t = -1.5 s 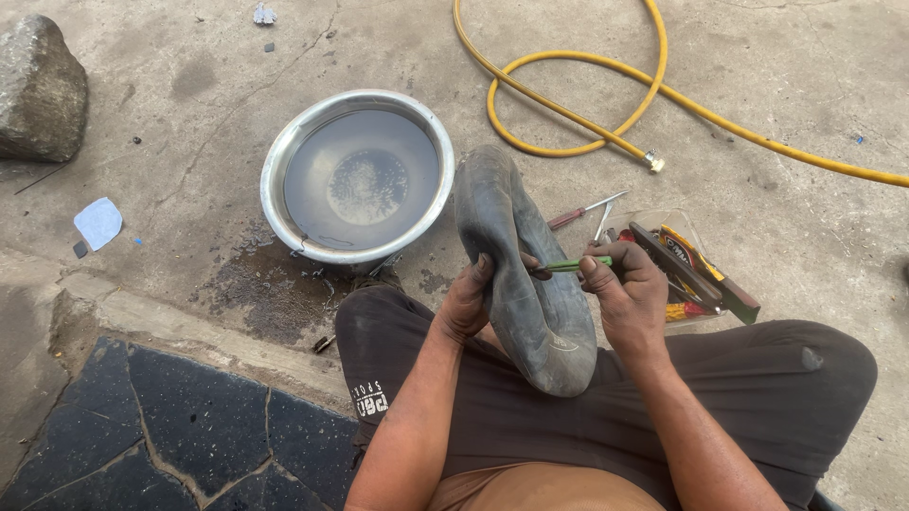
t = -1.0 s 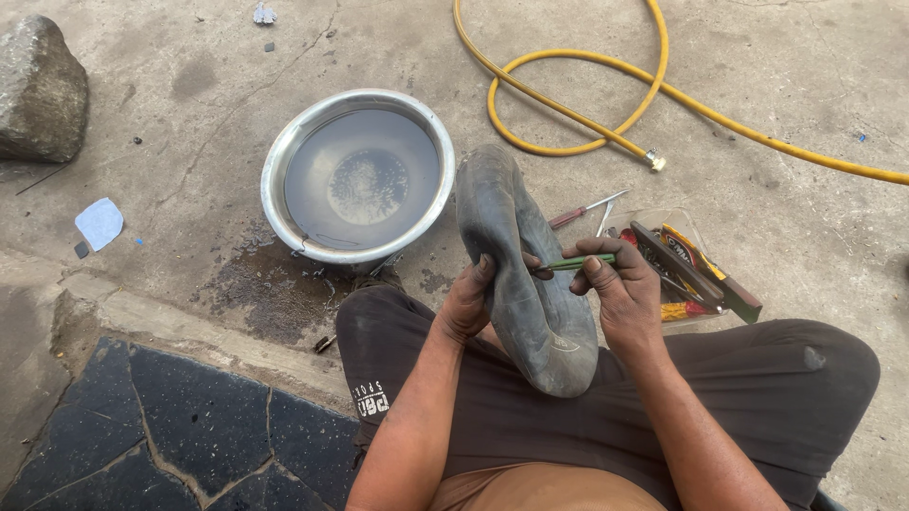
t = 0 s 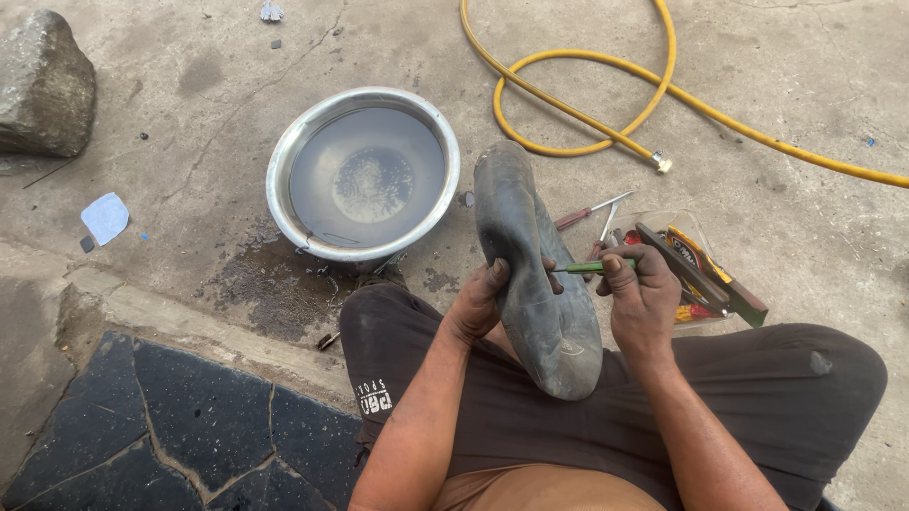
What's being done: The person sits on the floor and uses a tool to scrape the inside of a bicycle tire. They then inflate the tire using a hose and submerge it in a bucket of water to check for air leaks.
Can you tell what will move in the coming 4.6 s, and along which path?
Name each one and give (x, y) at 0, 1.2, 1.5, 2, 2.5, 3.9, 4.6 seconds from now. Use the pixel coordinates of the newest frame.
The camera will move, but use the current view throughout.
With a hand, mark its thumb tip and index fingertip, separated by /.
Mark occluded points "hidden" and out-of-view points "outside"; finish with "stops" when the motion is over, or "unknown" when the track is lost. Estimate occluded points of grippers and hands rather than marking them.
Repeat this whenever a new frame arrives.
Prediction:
black rubber inner tube: (531, 273) (508, 267) (505, 263) (498, 266) (485, 266) stops
left hand: (495, 262)/(547, 265) (443, 237)/(495, 232) (436, 237)/(489, 231) (468, 275)/(513, 262) (444, 268)/(492, 246) (468, 265)/(504, 265) (441, 235)/(483, 236)
right hand: (610, 256)/(603, 256) (595, 264)/(593, 261) (566, 306)/(570, 292) (535, 323)/(536, 301) (544, 325)/(546, 308) (622, 189)/(626, 182) (576, 232)/(569, 224)

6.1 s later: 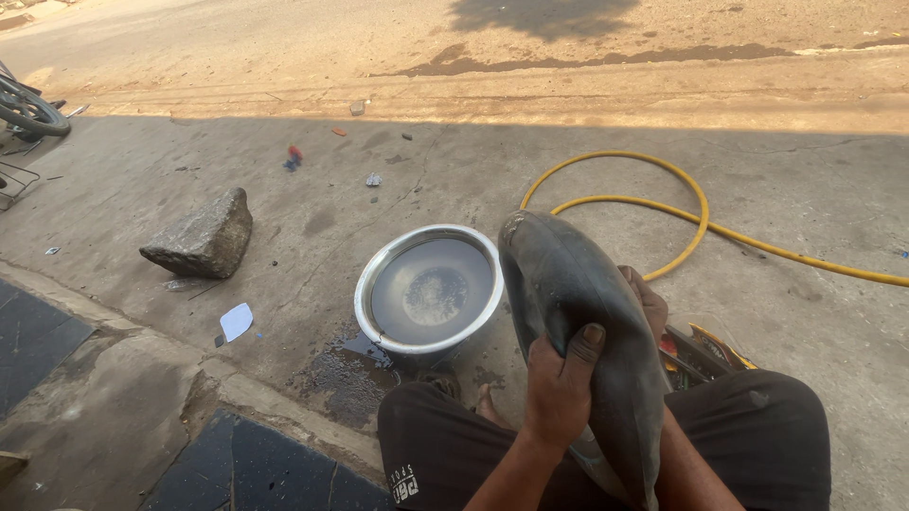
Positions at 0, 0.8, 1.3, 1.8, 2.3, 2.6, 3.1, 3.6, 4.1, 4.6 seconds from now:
black rubber inner tube: (589, 341) (586, 346) (589, 348) (579, 348) (541, 370) (546, 372) (567, 372) (575, 370) (525, 379) (518, 382)
yellow air hose: (625, 199) (620, 198) (621, 197) (617, 197) (613, 202) (623, 201) (625, 202) (623, 200) (637, 199) (599, 208)
left hand: (597, 326)/(610, 327) (585, 335)/(601, 338) (590, 339)/(605, 345) (588, 337)/(601, 347) (511, 358)/(559, 358) (505, 365)/(557, 363) (559, 382)/(562, 372) (577, 384)/(575, 368) (497, 383)/(538, 371) (454, 381)/(511, 382)
right hand: (627, 272)/(601, 291) (623, 286)/(594, 302) (633, 291)/(598, 303) (575, 298)/(560, 311) (642, 304)/(599, 337) (626, 315)/(581, 342) (605, 310)/(578, 329) (568, 331)/(564, 324) (765, 284)/(706, 320) (729, 418)/(682, 401)

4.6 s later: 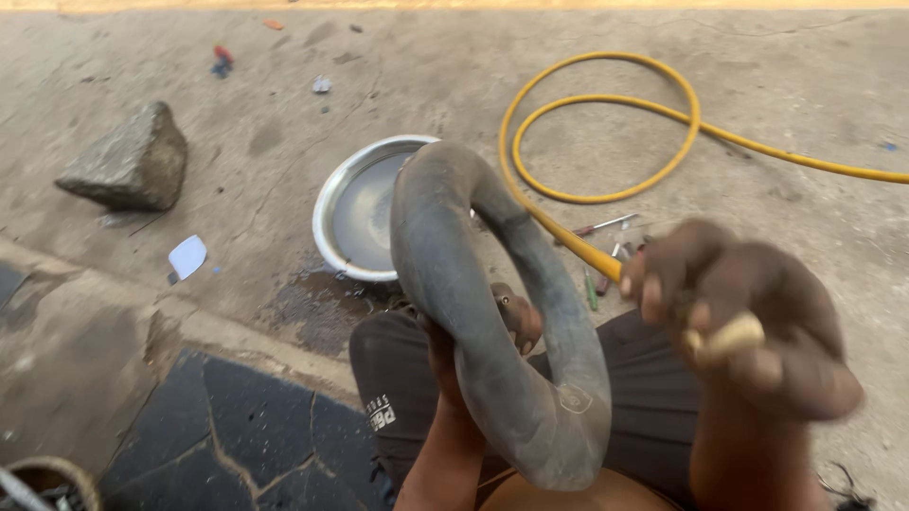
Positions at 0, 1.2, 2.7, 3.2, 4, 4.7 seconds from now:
black rubber inner tube: (497, 312) (490, 298) (525, 277) (527, 273) (494, 301) (511, 302)
yellow air hose: (604, 98) (581, 108) (633, 80) (635, 75) stops
left hand: (427, 316)/(489, 312) (424, 274)/(452, 246) (499, 261)/(522, 242) (494, 271)/(520, 238) (437, 287)/(477, 264) (461, 286)/(493, 262)
right hand: (754, 359)/(694, 337) (508, 281)/(510, 265) (527, 243)/(514, 218) (526, 237)/(515, 209) (496, 250)/(488, 253) (503, 253)/(499, 261)

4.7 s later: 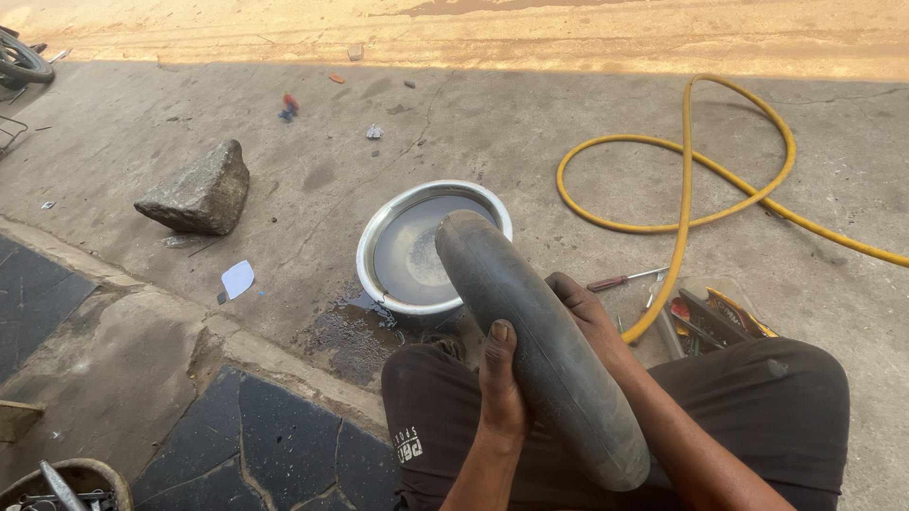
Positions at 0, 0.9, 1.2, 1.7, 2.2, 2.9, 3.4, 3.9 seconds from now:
black rubber inner tube: (543, 348) (551, 341) (550, 341) (552, 340) (492, 344) (376, 345) (397, 355) (493, 274)
yellow air hose: (676, 148) (665, 146) (667, 145) (670, 145) (554, 203) stops
left hand: (496, 328)/(527, 308) (502, 334)/(536, 310) (501, 339)/(536, 312) (500, 343)/(540, 317) (391, 383)/(448, 319) (285, 497)/(367, 374) (315, 496)/(371, 381) (339, 377)/(283, 338)
right hand: (537, 300)/(532, 307) (540, 305)/(527, 283) (540, 309)/(529, 279) (559, 286)/(540, 273) (550, 278)/(543, 277) (569, 353)/(572, 347) (687, 307)/(628, 289) (730, 317)/(706, 284)

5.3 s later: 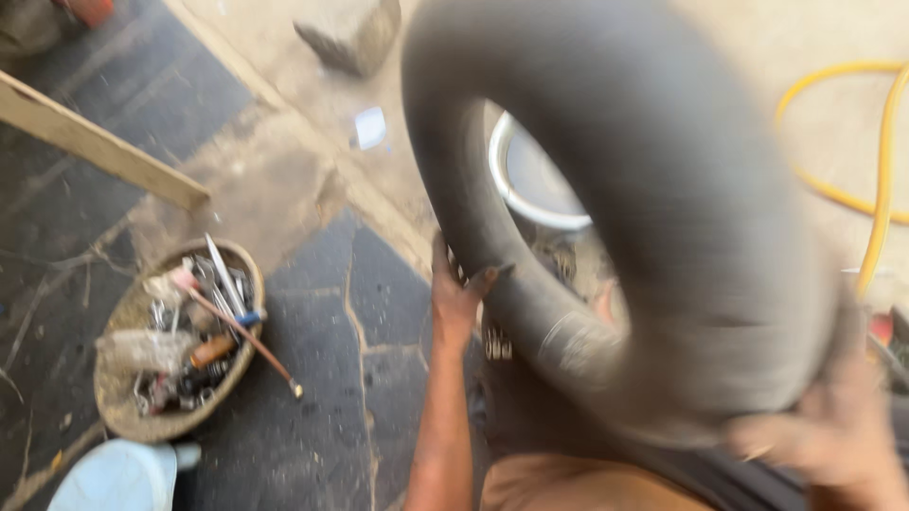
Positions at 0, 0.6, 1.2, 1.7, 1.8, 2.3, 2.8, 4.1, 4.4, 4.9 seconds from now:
black rubber inner tube: (604, 220) (415, 241) (358, 295) (354, 280) (361, 274) (351, 282) (499, 215) (561, 241) (521, 228) (468, 251)
left hand: (494, 272)/(446, 232) (393, 228)/(425, 196) (141, 399)/(240, 283) (161, 409)/(225, 327) (168, 395)/(223, 322) (146, 341)/(186, 289) (267, 269)/(290, 206) (533, 238)/(527, 21) (441, 237)/(390, 47) (353, 268)/(262, 110)
right hand: (744, 433)/(797, 271) (514, 412)/(487, 329) (515, 442)/(483, 376) (540, 357)/(538, 309) (538, 354)/(540, 287) (538, 276)/(566, 190) (670, 210)/(754, 79) (772, 239)/(809, 138) (764, 260)/(763, 175) (716, 296)/(747, 185)

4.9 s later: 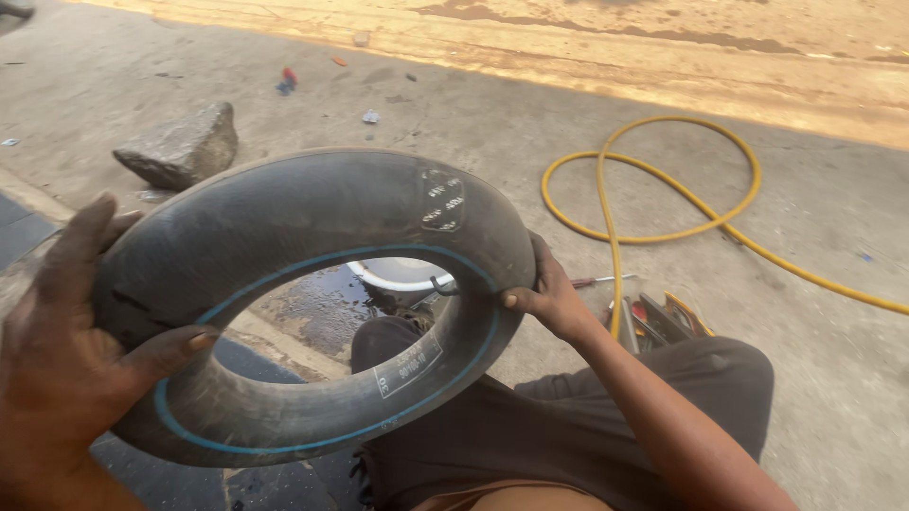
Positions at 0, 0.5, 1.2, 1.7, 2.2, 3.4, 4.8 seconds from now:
black rubber inner tube: (315, 305) (329, 278) (361, 158) (398, 162) (413, 167) (426, 200) (433, 196)
left hand: (204, 336)/(101, 205) (209, 369)/(102, 306) (307, 194)/(206, 137) (381, 176)/(345, 102) (391, 171)/(367, 99) (403, 269)/(422, 258) (414, 282)/(423, 252)
right hand: (507, 302)/(515, 230) (518, 303)/(531, 238) (519, 224)/(524, 182) (456, 229)/(449, 210) (447, 225)/(429, 208) (452, 239)/(434, 227) (457, 252)/(432, 240)

